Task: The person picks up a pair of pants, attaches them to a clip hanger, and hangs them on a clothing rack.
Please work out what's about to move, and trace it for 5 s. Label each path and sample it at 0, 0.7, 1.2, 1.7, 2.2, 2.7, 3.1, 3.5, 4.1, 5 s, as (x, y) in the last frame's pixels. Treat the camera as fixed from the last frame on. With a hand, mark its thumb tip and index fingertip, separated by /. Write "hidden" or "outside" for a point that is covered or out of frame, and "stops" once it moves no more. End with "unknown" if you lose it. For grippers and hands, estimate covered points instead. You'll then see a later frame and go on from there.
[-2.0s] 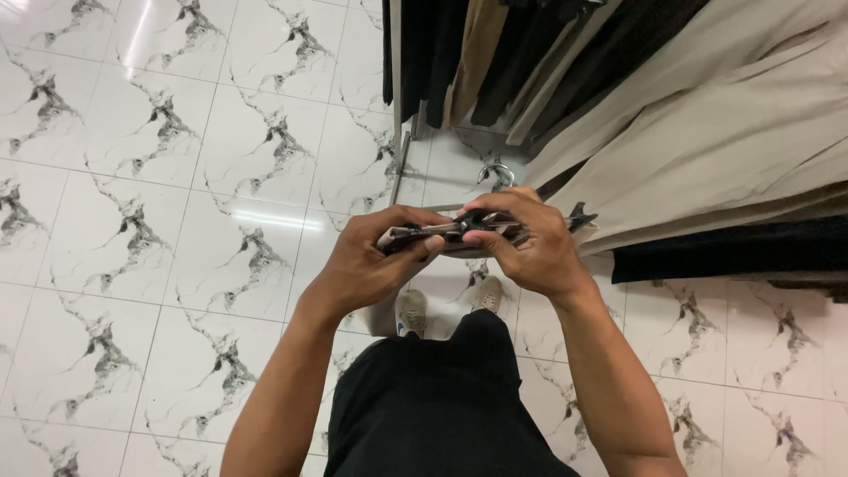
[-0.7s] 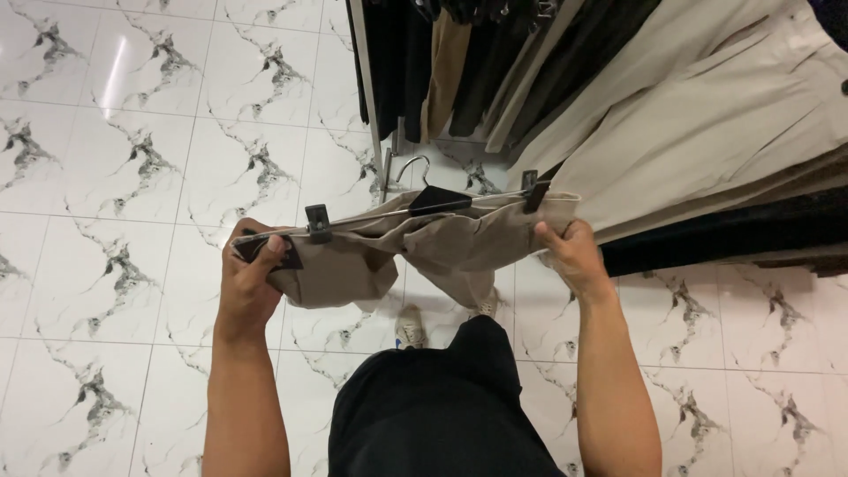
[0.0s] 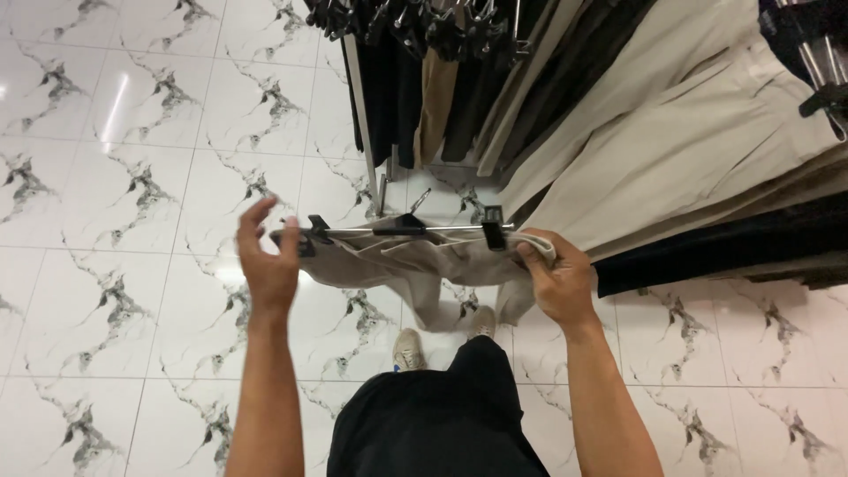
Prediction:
beige pants: (417, 268) (508, 283) (486, 280) (521, 297) (557, 309) (652, 332) (668, 364) (716, 396) (763, 459) (624, 382)
black and metal clip hanger: (401, 227) (465, 230) (441, 225) (519, 225) (611, 259) (718, 325) (752, 359) (776, 388) (822, 435) (710, 376)
left hand: (296, 218)/(275, 199) (506, 230)/(514, 213) (479, 230)/(489, 204) (442, 224)/(416, 203) (484, 216)/(470, 225) (614, 285)/(620, 279) (711, 347)/(703, 349) (716, 354)/(707, 357) (747, 411)/(741, 411) (579, 341)/(578, 350)
right hand: (520, 243)/(516, 239) (550, 248)/(543, 246) (535, 249)/(527, 247) (659, 295)/(637, 290) (764, 357)/(744, 349) (780, 367)/(791, 364) (713, 348)/(708, 312) (738, 373)/(744, 347) (846, 389)/(771, 353) (749, 360)/(712, 349)

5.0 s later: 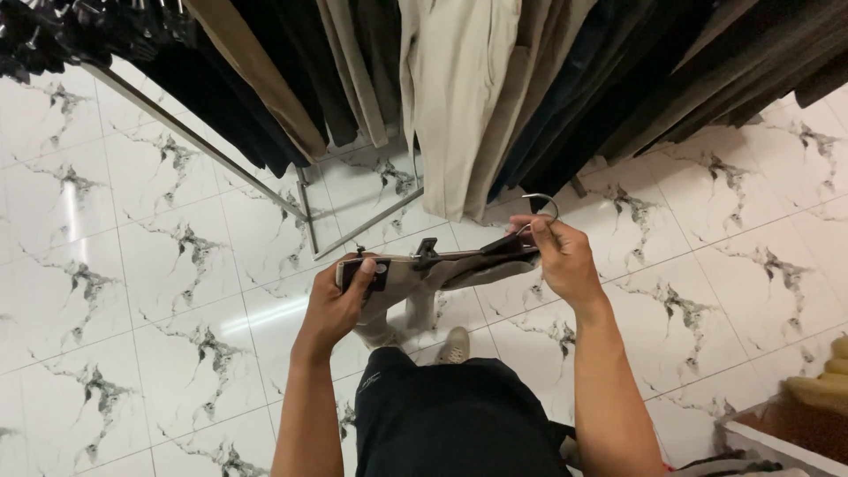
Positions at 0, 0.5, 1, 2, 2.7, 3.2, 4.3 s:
beige pants: (431, 281) (404, 267) (415, 235) (460, 142) (442, 124) (433, 135) (454, 119)
black and metal clip hanger: (510, 245) (404, 231) (339, 170) outside outside outside outside
left hand: (370, 261)/(384, 269) (281, 206)/(271, 203) (320, 226)/(324, 204) outside outside outside outside
right hand: (533, 216)/(510, 220) (407, 214)/(405, 209) (347, 151)/(349, 145) outside outside (440, 15)/(448, 10) (461, 88)/(474, 114)

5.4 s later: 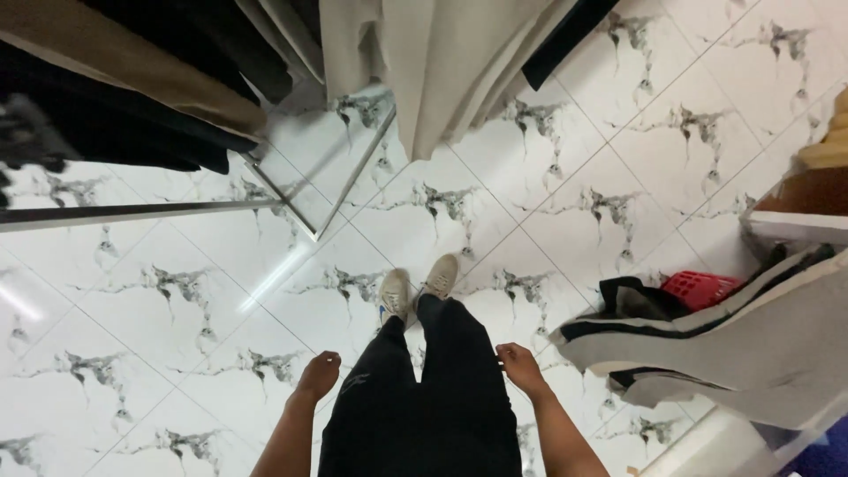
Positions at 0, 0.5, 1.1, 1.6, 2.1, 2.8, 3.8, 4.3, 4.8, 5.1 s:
beige pants: (437, 73) (437, 73) (437, 73) (450, 109) (450, 127) (448, 147) (445, 128) (436, 133) (441, 140) (440, 141)
left hand: (336, 358)/(337, 356) (416, 279)/(416, 282) (403, 210)/(403, 212) (417, 202)/(408, 191) (428, 208)/(417, 205) (425, 230)/(425, 216) (411, 206)/(399, 192) (398, 203)/(402, 200) (408, 206)/(415, 213) (412, 206)/(417, 214)
right hand: (498, 346)/(495, 352) (471, 247)/(474, 249) (428, 156)/(435, 149) (429, 213)/(431, 203) (422, 231)/(424, 231) (438, 243)/(443, 229) (439, 217)/(446, 205) (449, 214)/(450, 200) (451, 206)/(451, 219) (460, 204)/(457, 217)

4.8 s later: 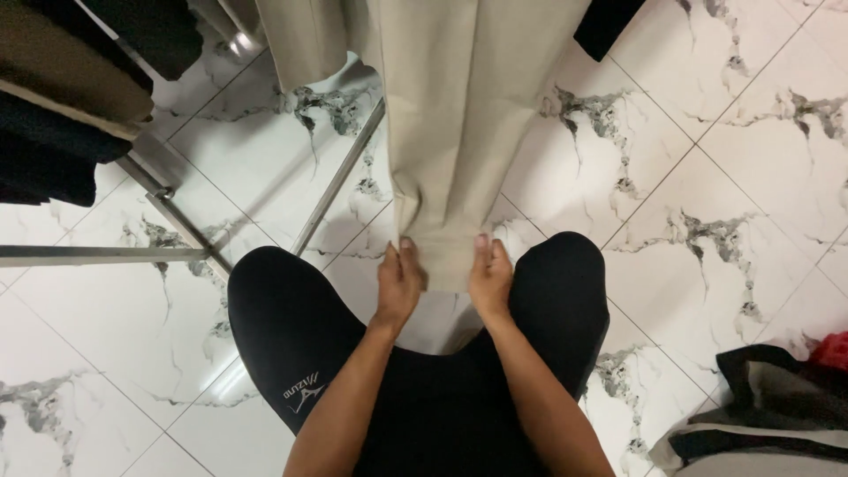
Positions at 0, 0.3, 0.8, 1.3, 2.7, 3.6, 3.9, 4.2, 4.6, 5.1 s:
beige pants: (457, 126) (455, 126) (440, 119) (470, 88) (459, 36) outside outside outside outside outside
left hand: (404, 242)/(417, 255) (411, 240)/(422, 256) (412, 194)/(414, 195) (416, 213)/(431, 223) (396, 147)/(378, 128) (408, 95)/(422, 141) outside/(416, 11) outside outside/(387, 17) outside
right hand: (481, 239)/(482, 263) (497, 235)/(493, 259) (473, 257)/(480, 283) (517, 210)/(506, 238) (496, 188)/(495, 221) (557, 122)/(533, 166) (539, 73)/(534, 125) outside outside outside

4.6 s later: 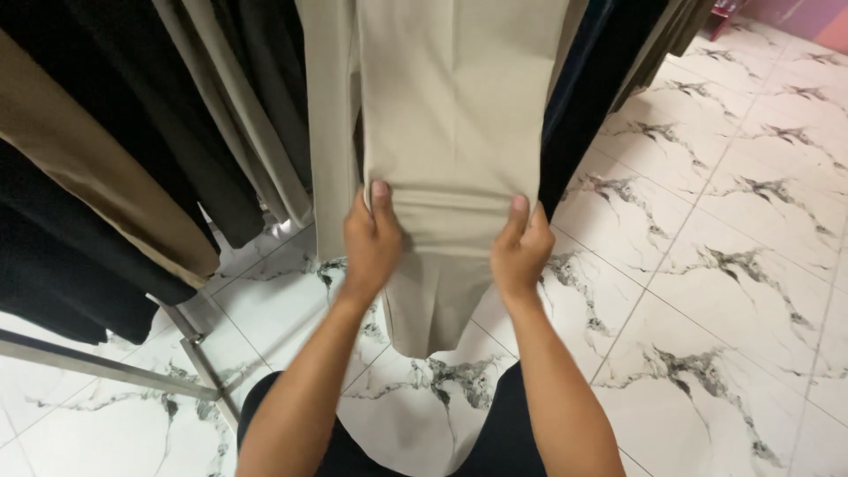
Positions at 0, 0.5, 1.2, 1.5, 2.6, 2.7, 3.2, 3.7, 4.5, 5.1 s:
beige pants: (450, 152) (454, 129) (457, 93) (446, 86) (452, 89) (456, 81) (446, 86) (429, 185) (433, 262) (454, 274)
left hand: (379, 185)/(388, 207) (409, 120)/(421, 149) (385, 127)/(400, 153) (352, 68)/(363, 84) outside outside outside (394, 233)/(386, 227) (394, 377)/(384, 357) (407, 378)/(403, 363)
right hand: (522, 195)/(514, 184) (513, 153)/(508, 173) (541, 145)/(524, 153) (526, 119)/(525, 132) (553, 14)/(543, 44) (543, 1)/(533, 65) outside/(580, 53) (453, 220)/(467, 224) (438, 366)/(447, 360) (451, 390)/(452, 372)

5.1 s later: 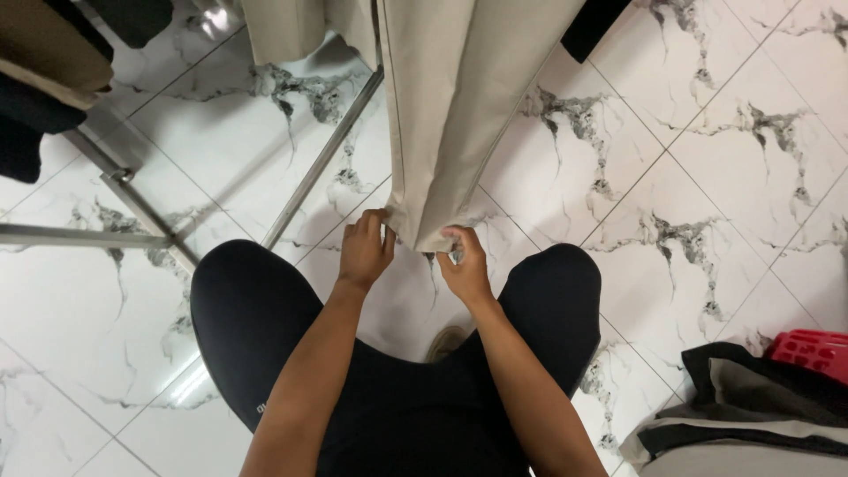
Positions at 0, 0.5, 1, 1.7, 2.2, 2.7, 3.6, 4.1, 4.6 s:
beige pants: (450, 106) (455, 102) (443, 95) (445, 90) (434, 73) (441, 52) (489, 23) (489, 23) (396, 30)
left hand: (389, 230)/(385, 215) (386, 235)/(388, 224) (412, 184)/(380, 174) (373, 173)/(371, 189) (391, 114)/(381, 121) (396, 90)/(399, 128) (345, 226)/(348, 221) (330, 187)/(339, 187) (299, 160)/(299, 156)
right hand: (441, 249)/(444, 230) (464, 241)/(462, 232) (452, 244)/(446, 234) (467, 191)/(457, 200) (446, 201)/(453, 223) (484, 146)/(471, 153) (462, 215)/(474, 214) outside outside

